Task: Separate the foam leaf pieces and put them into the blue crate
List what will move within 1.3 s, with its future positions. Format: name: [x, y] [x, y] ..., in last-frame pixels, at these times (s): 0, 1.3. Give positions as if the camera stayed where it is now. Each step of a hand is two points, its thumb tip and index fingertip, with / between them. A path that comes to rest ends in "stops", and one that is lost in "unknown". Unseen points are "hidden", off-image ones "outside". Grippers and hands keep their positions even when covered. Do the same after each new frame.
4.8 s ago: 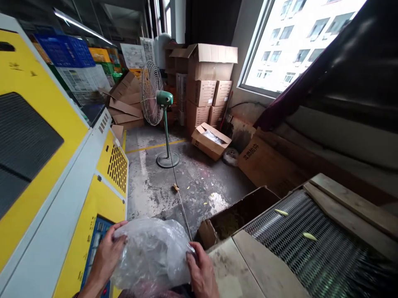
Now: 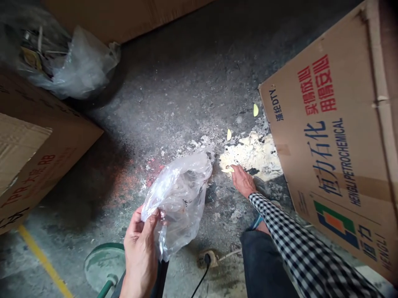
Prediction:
clear plastic bag: [179, 201] [168, 197]
left hand: [159, 209]/[154, 206] [146, 202]/[146, 198]
right hand: [234, 173]/[231, 166] [226, 138]/[232, 133]

